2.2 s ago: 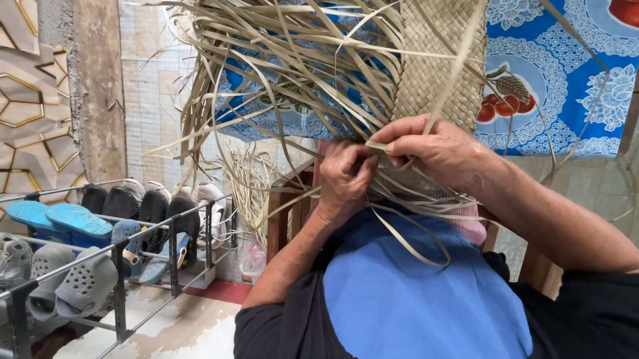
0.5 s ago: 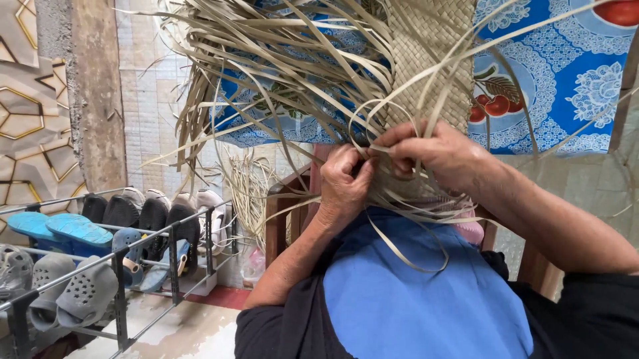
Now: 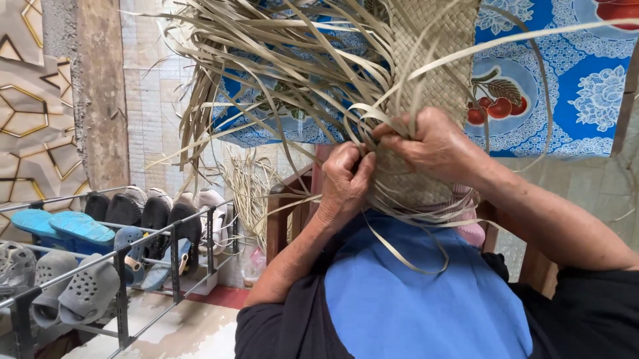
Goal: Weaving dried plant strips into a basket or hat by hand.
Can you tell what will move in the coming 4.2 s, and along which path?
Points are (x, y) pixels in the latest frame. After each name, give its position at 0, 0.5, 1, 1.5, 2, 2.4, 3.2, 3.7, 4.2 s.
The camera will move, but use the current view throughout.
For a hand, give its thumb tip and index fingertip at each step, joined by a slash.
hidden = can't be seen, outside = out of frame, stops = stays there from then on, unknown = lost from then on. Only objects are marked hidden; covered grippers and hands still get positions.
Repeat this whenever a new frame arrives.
partly woven straw piece with loose strips: (417, 90) (418, 89) (419, 88) (419, 88) (421, 80) (425, 79) (424, 81) (423, 85) (420, 86)
left hand: (373, 154)/(366, 161) (369, 149)/(361, 164) (378, 148)/(372, 159) (381, 149)/(379, 152) (386, 153)/(381, 154) (375, 145)/(375, 149) (390, 140)/(380, 159) (389, 139)/(385, 146) (389, 133)/(386, 138)
right hand: (383, 150)/(373, 144) (390, 157)/(383, 151) (397, 177)/(395, 174) (402, 165)/(405, 169) (397, 140)/(388, 132) (382, 138)/(381, 136) (426, 161)/(428, 149) (411, 177)/(419, 149) (450, 190)/(449, 183)

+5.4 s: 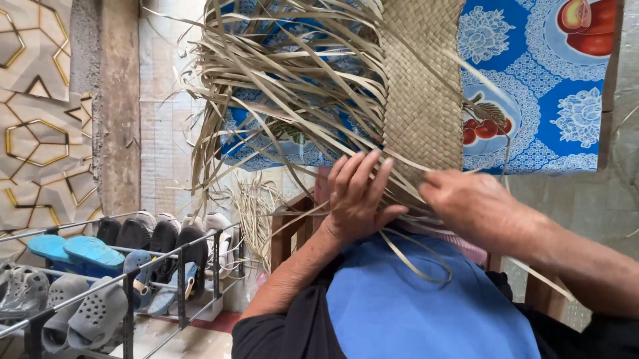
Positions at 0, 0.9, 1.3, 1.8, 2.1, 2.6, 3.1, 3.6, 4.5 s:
left hand: (405, 213)/(389, 163) (371, 173)/(360, 179) (389, 157)/(382, 135) (377, 144)/(376, 147) (394, 141)/(385, 145) (352, 182)/(348, 183) (288, 238)/(288, 235) (364, 174)/(355, 176) (361, 180)/(363, 179)
right hand: (444, 205)/(437, 200) (389, 157)/(391, 149) (394, 149)/(387, 152) (396, 142)/(388, 117) (396, 141)/(389, 116) (388, 138)/(387, 116) (388, 139)/(387, 117) (392, 142)/(390, 122) (384, 148)/(377, 141)

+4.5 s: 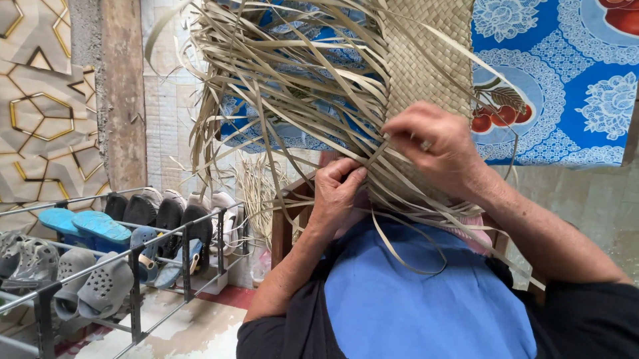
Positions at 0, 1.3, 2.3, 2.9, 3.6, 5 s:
left hand: (366, 168)/(368, 167) (363, 161)/(368, 162) (373, 165)/(372, 163) (370, 163)/(370, 157) (370, 158)/(369, 165) (378, 159)/(376, 163)
right hand: (392, 135)/(384, 128) (355, 156)/(359, 155) (391, 174)/(392, 176) (397, 189)/(387, 188) (369, 145)/(363, 149) (392, 157)/(382, 154)

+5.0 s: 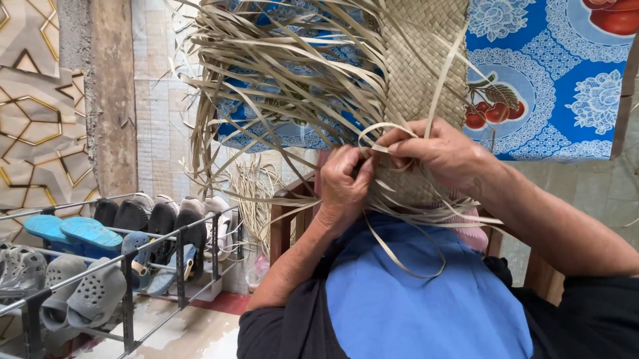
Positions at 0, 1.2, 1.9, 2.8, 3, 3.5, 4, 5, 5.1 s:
left hand: (378, 155)/(375, 159) (378, 149)/(378, 156) (385, 154)/(383, 156) (375, 149)/(375, 154) (379, 147)/(376, 155) (375, 141)/(370, 156) (393, 152)/(378, 153) (282, 54)/(260, 50) (274, 84)/(213, 71)
right hand: (392, 153)/(381, 151) (409, 166)/(415, 165) (403, 169)/(406, 174) (389, 147)/(391, 148) (380, 139)/(387, 137) (398, 165)/(401, 165) (380, 219)/(368, 205) (420, 208)/(447, 208) (418, 192)/(437, 185)

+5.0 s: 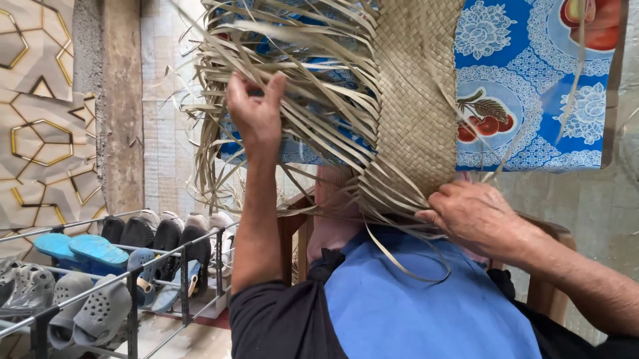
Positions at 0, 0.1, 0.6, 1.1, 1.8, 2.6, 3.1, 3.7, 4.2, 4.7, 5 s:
partly woven straw piece with loose strips: (406, 102) (405, 101) (405, 102) (406, 100) (405, 88) (403, 91) (402, 92) (408, 100) stops
left hand: (279, 74)/(259, 71) (271, 103)/(214, 92) (370, 169)/(358, 178) (365, 164)/(356, 174) (371, 158)/(362, 152) (347, 179)/(343, 178) (309, 206)/(311, 194) (358, 178)/(353, 183) (360, 182)/(361, 184) (358, 187)/(369, 185) (362, 184)/(369, 180)
right hand: (418, 217)/(445, 217) (414, 202)/(433, 194) (382, 164)/(377, 152) (377, 172)/(366, 169) (393, 121)/(390, 101) (386, 128)/(386, 106) (385, 128)/(385, 108) (394, 132)/(396, 117) (394, 130)/(397, 116) stops

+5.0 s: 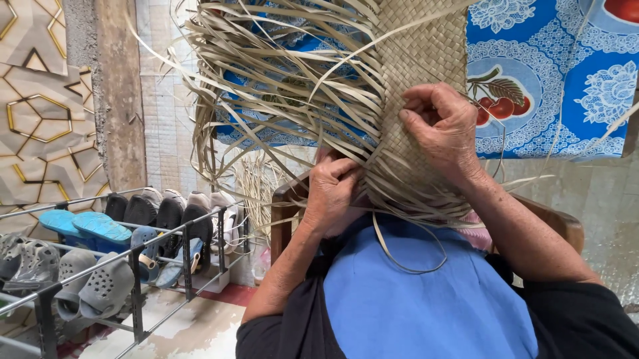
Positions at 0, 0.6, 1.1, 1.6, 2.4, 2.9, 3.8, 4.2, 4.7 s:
partly woven straw piece with loose strips: (411, 80) (413, 90) (409, 90) (411, 92) (414, 91) (412, 94) (415, 88) (410, 90) (417, 89)
left hand: (362, 170)/(369, 166) (366, 169)/(368, 174) (361, 170)/(365, 174) (369, 170)/(371, 176) (369, 166)/(367, 168) (373, 167)/(369, 167) (367, 156)/(369, 167) (370, 158)/(369, 168) (374, 163)/(371, 173)
right hand: (401, 110)/(406, 96) (370, 157)/(367, 154) (372, 191)/(378, 183) (389, 185)/(386, 185) (392, 187)/(387, 183) (378, 163)/(357, 162) (389, 175)/(387, 174) (396, 182)/(396, 177) (402, 180)/(424, 180)

